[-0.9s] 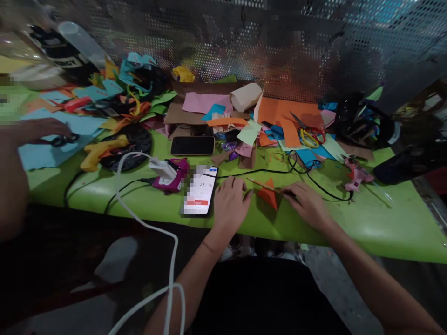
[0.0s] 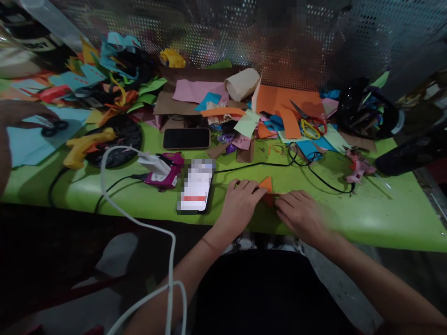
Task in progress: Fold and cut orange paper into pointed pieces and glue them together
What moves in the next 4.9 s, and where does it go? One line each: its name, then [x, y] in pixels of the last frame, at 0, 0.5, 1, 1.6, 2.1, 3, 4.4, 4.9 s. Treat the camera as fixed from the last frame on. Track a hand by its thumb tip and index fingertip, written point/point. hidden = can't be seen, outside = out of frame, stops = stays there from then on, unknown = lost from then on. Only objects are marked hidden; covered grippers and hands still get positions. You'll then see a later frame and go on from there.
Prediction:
left hand: [258, 196]/[266, 191] [258, 200]/[266, 195] [263, 195]/[265, 196] [262, 195]/[264, 196] [260, 202]/[270, 195] [260, 204]/[268, 196] [265, 202]/[271, 188] [257, 204]/[264, 189]
right hand: [277, 208]/[277, 208] [277, 203]/[276, 204] [278, 190]/[277, 192] [278, 197]/[272, 195] [275, 196]/[273, 198] [274, 196]/[275, 196] [278, 208]/[268, 196] [279, 202]/[268, 191]

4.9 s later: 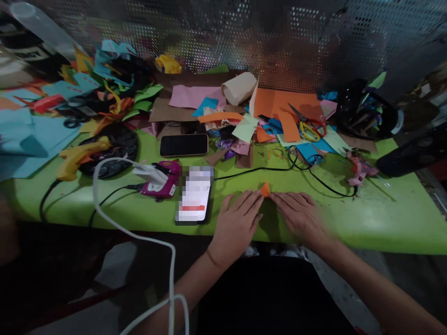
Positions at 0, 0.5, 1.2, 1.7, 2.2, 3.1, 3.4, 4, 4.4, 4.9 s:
folded orange paper piece: [265, 191] [266, 187] [268, 187] hidden hidden hidden [267, 186] [268, 184] [272, 181] [271, 180]
left hand: [259, 212]/[266, 196] [265, 209]/[270, 193] [263, 205]/[267, 188] [265, 198]/[268, 182] [267, 202]/[267, 183] [266, 201]/[267, 184] [266, 202]/[267, 185] [267, 202]/[268, 183] [267, 196]/[267, 176] [264, 189]/[268, 174]
right hand: [281, 208]/[269, 197] [281, 206]/[272, 195] [277, 200]/[271, 186] [272, 203]/[269, 185] [271, 206]/[268, 186] [272, 205]/[268, 186] [272, 206]/[267, 187] [278, 201]/[272, 183] [279, 194]/[275, 179] [286, 188]/[280, 179]

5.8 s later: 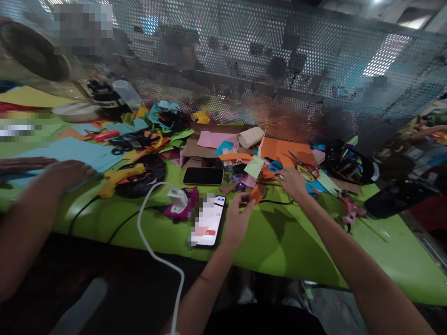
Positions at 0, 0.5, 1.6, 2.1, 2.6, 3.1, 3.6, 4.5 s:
folded orange paper piece: [256, 195] [260, 197] [267, 204] [268, 206] [268, 206] [265, 201] [259, 205] [256, 200]
folded orange paper piece: hidden hidden hidden hidden hidden hidden [272, 208] [281, 192]
left hand: [254, 199]/[253, 198] [253, 203]/[258, 197] [259, 207]/[263, 200] [264, 209]/[266, 207] [265, 209]/[266, 206] [257, 207]/[261, 203] [265, 210]/[262, 196] [258, 203]/[257, 196]
right hand: [279, 178]/[275, 175] [280, 177]/[277, 176] [277, 206]/[275, 205] [276, 207]/[275, 204] [276, 205]/[275, 204] [278, 207]/[278, 210] [277, 213]/[276, 209] [294, 200]/[296, 198]

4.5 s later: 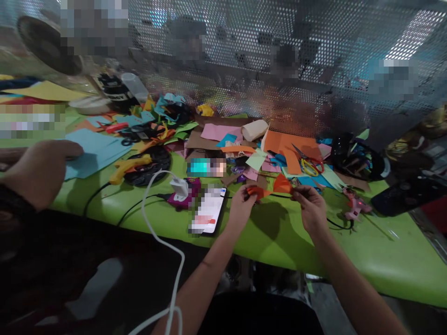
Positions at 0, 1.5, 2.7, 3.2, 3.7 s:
folded orange paper piece: [256, 192] [264, 198] [265, 202] [271, 210] [278, 195]
left hand: [258, 195]/[256, 188] [264, 197]/[266, 192] [264, 210]/[270, 209] [266, 216]/[269, 211] [275, 198]/[278, 195]
right hand: [294, 193]/[297, 191] [276, 205]/[274, 203] [281, 210]/[278, 211] [282, 212]/[282, 214] [288, 193]/[291, 194]

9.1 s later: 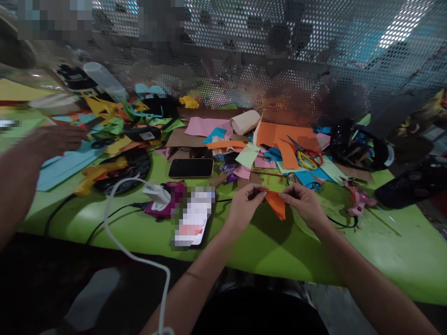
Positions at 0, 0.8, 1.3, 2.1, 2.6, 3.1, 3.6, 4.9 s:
folded orange paper piece: [277, 204] [276, 202] [280, 192] [282, 192] [280, 192] [281, 193] [281, 195] [286, 199]
left hand: [267, 193]/[267, 190] [271, 195]/[269, 199] [273, 195]/[274, 198] [278, 201]/[281, 200] stops
right hand: [278, 195]/[283, 198] [281, 194]/[277, 191] [279, 198]/[285, 198] [286, 191]/[288, 191] [285, 190]/[288, 192] [286, 190]/[291, 194] [287, 187]/[287, 191] [286, 191]/[286, 192]

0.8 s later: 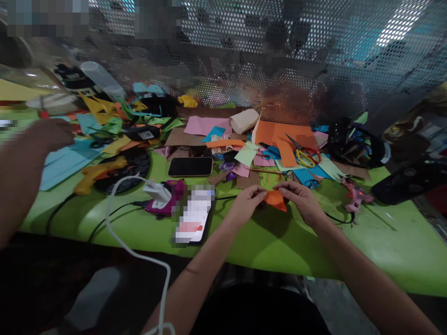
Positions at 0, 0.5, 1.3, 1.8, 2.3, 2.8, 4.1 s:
folded orange paper piece: [275, 199] [279, 189] [280, 189] [278, 189] [280, 190] [279, 192] [284, 196]
left hand: [269, 192]/[268, 196] [272, 192]/[273, 195] [276, 198]/[279, 197] stops
right hand: [279, 191]/[275, 189] [278, 195]/[283, 195] [285, 188]/[287, 188] [283, 187]/[287, 189] [284, 186]/[289, 191] [286, 184]/[285, 188] [284, 188]/[285, 189]

